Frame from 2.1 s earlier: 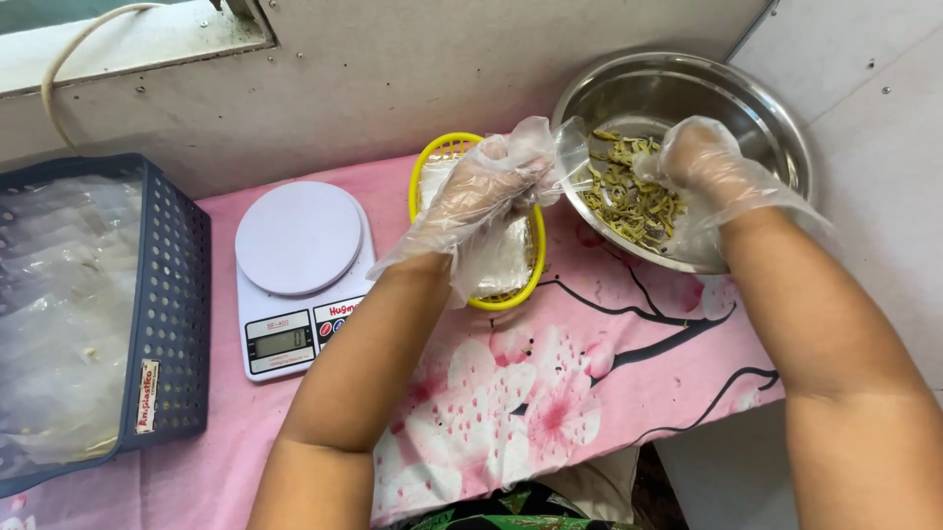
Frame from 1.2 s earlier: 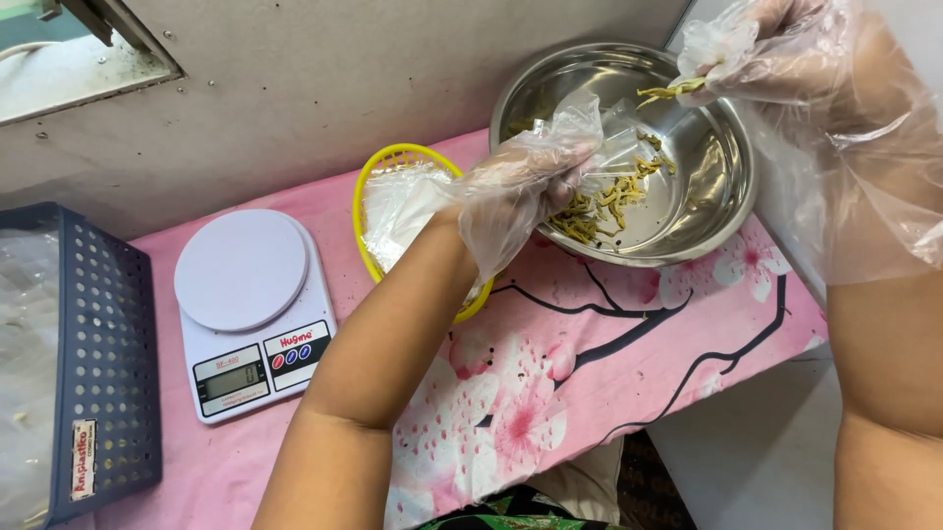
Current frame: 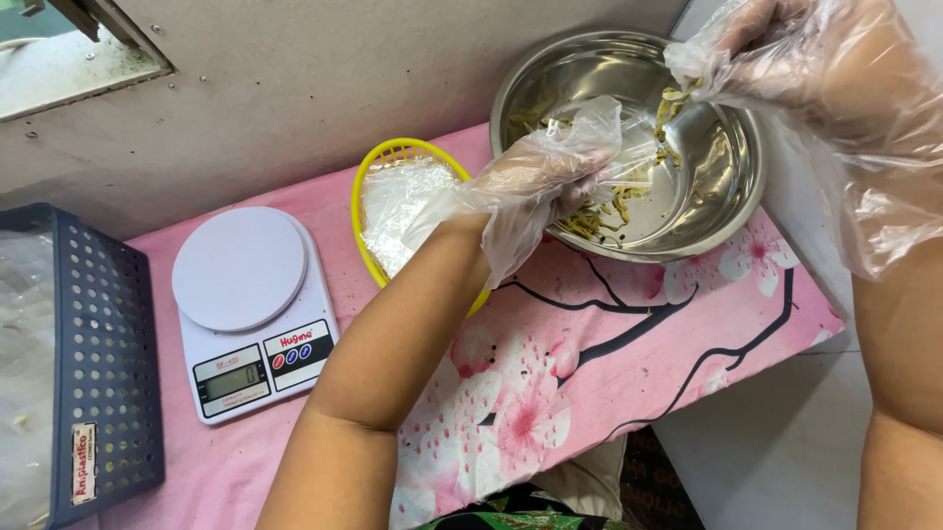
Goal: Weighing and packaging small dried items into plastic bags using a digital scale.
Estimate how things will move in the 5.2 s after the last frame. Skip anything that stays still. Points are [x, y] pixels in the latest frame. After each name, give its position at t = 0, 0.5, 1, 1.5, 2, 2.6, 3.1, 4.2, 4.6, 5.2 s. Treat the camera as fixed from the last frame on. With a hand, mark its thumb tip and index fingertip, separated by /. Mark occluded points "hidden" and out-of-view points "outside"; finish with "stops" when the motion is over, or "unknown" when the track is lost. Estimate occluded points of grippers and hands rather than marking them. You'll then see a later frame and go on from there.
small clear plastic bag: [625, 147] [622, 142] [629, 141] [630, 145] [635, 146] [636, 145] [631, 141] [627, 119] [624, 131] [607, 155]
pinch of dried yellow-green strips: [670, 103] [674, 87] [680, 81] [666, 114] [651, 112] [643, 118] [628, 133] [625, 138] [619, 138] [599, 151]
left hand: [611, 152]/[602, 156] [600, 147]/[598, 138] [611, 143]/[595, 151] [610, 145]/[589, 132] [615, 147]/[601, 135] [632, 135]/[619, 118] [591, 109]/[611, 85] [564, 114]/[592, 89] [567, 121]/[617, 113] [567, 138]/[593, 112]
right hand: [709, 90]/[725, 59] [820, 75]/[852, 62] [760, 74]/[772, 55] [701, 108]/[711, 66] [667, 108]/[709, 79] [658, 104]/[666, 103] [670, 99]/[664, 108] [684, 75]/[708, 97] [643, 82]/[655, 113] [630, 142]/[649, 131]

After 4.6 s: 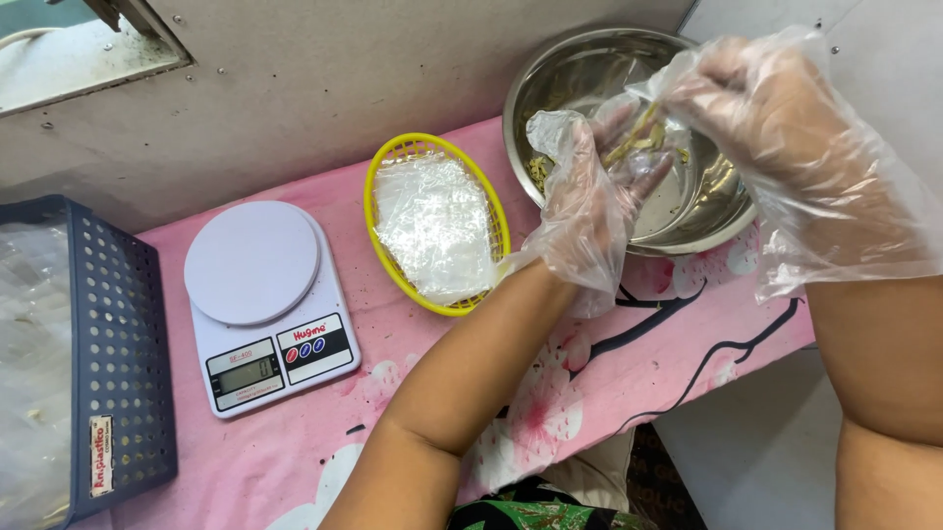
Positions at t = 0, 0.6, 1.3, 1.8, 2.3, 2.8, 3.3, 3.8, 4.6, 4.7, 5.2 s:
small clear plastic bag: [637, 130] [617, 153] [590, 142] [595, 137] [532, 84] [555, 106] [593, 130] [600, 138] [589, 136] [583, 134] [551, 116]
pinch of dried yellow-green strips: [635, 135] [614, 149] [591, 136] [556, 131] [525, 127] [544, 136] [574, 152] hidden hidden hidden hidden
pinch of dried yellow-green strips: hidden hidden hidden hidden hidden [643, 90] [637, 107] [626, 125] [610, 133] [609, 143] hidden
left hand: [581, 119]/[630, 111] [581, 136]/[606, 110] [558, 127]/[587, 105] [593, 141]/[594, 124] [516, 108]/[511, 86] [531, 130]/[533, 105] [556, 141]/[564, 118] [565, 144]/[574, 124] [574, 163]/[572, 117] [612, 179]/[575, 116] [476, 131]/[538, 113]
right hand: [662, 79]/[672, 112] [647, 140]/[665, 129] [616, 129]/[609, 151] [616, 121]/[644, 121] [654, 103]/[669, 102] [644, 84]/[652, 72] [651, 100]/[684, 62] [642, 120]/[670, 104] [643, 110]/[641, 100] [641, 125]/[633, 121] [608, 92]/[623, 45]

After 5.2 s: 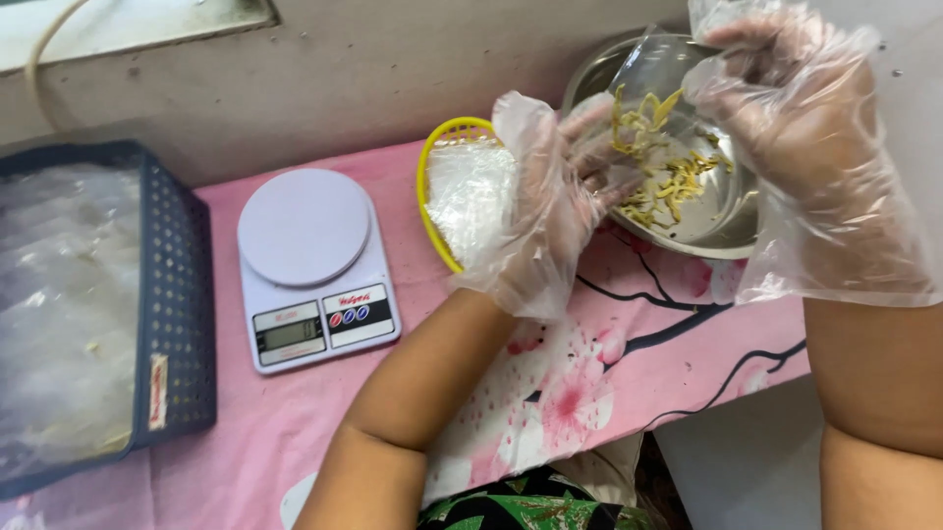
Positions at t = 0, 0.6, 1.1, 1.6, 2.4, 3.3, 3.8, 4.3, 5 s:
small clear plastic bag: [651, 96] [265, 201] [203, 249] [203, 249] [229, 260] [215, 254] [561, 134] [597, 83] [580, 91]
left hand: [545, 116]/[601, 106] [66, 362]/[39, 261] [108, 371]/[106, 270] [149, 353]/[153, 252] [307, 296]/[241, 241] [376, 253]/[319, 207] [533, 153]/[529, 138] [568, 111]/[545, 104] [554, 127]/[548, 113]
right hand: [684, 87]/[704, 43] [349, 153]/[329, 113] [342, 143]/[338, 116] [339, 118]/[376, 132] [308, 205]/[263, 145] [342, 149]/[310, 93] [686, 66]/[698, 90] [615, 126]/[622, 123] [640, 118]/[645, 104]

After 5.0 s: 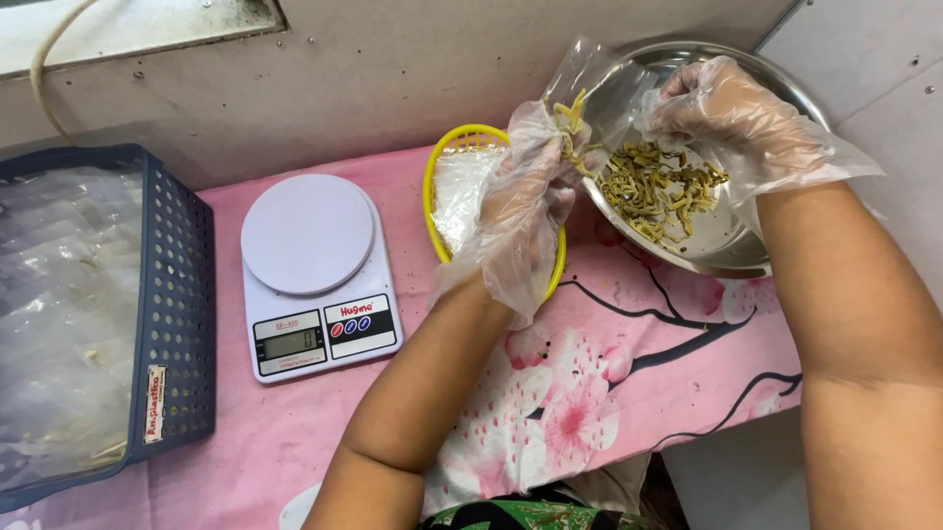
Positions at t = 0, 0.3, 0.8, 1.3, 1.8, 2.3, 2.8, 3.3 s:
small clear plastic bag: [592, 103] [596, 104] [596, 107] [644, 129] [655, 129] [638, 124] [348, 167] [249, 245]
pinch of dried yellow-green strips: hidden hidden [644, 167] [734, 51] [652, 121] hidden hidden hidden
left hand: [564, 136]/[558, 120] [564, 132]/[567, 117] [567, 136]/[567, 119] [598, 162]/[583, 148] [609, 161]/[607, 141] [600, 150]/[607, 127] [224, 255]/[238, 208] [199, 350]/[181, 285]
right hand: [653, 126]/[659, 112] [620, 143]/[634, 137] [679, 134]/[672, 155] [721, 69]/[743, 37] [728, 76]/[732, 65] [681, 132]/[716, 85] [402, 118]/[404, 120] [371, 127]/[389, 120]

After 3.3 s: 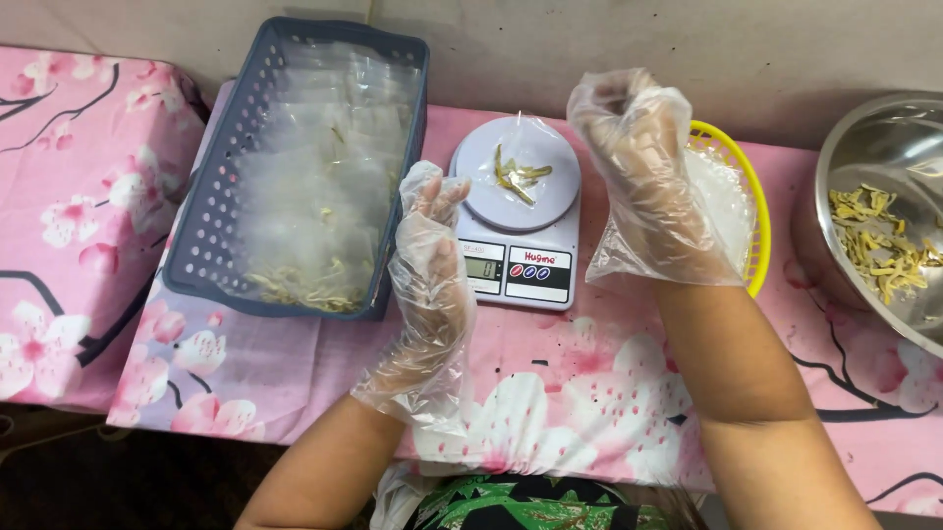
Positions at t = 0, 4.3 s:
left hand: [448, 243]/[434, 181] [666, 231]/[721, 211]
right hand: [614, 95]/[637, 94] [713, 277]/[718, 245]

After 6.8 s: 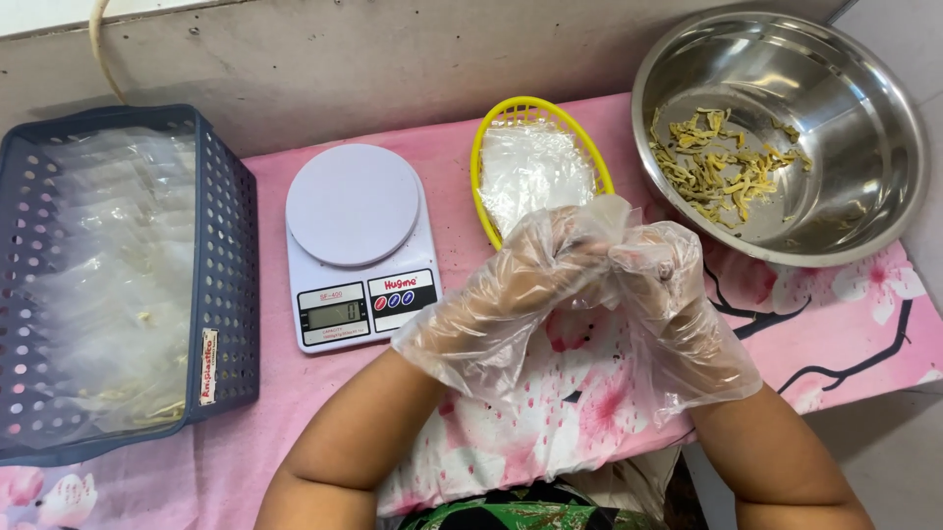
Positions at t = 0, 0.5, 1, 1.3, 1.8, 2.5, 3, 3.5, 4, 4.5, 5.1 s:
small clear plastic bag: [607, 258] [612, 261] [611, 259] [606, 236] [615, 210] [724, 139] [745, 145] [746, 154] [749, 154] [749, 157] [761, 159]
pinch of dried yellow-green strips: hidden hidden hidden hidden [691, 152] [826, 88] [811, 119] [796, 135] [818, 136] [809, 132] [819, 131]
left hand: [608, 236]/[597, 268] [629, 281]/[619, 206] [628, 293]/[638, 190] [606, 264]/[625, 169] [602, 247]/[629, 149] [736, 176]/[718, 90] [750, 188]/[738, 100] [752, 188]/[747, 104] [752, 191]/[753, 107] [749, 201]/[754, 106] [765, 202]/[770, 112]
right hand: [614, 255]/[612, 274] [613, 228]/[614, 242] [787, 68]/[780, 92] [695, 111]/[705, 93] [684, 143]/[709, 153] [834, 90]/[869, 64] [814, 106]/[861, 99] [804, 120]/[844, 116] [825, 115]/[869, 115] [820, 109]/[862, 109] [828, 138]/[896, 101]

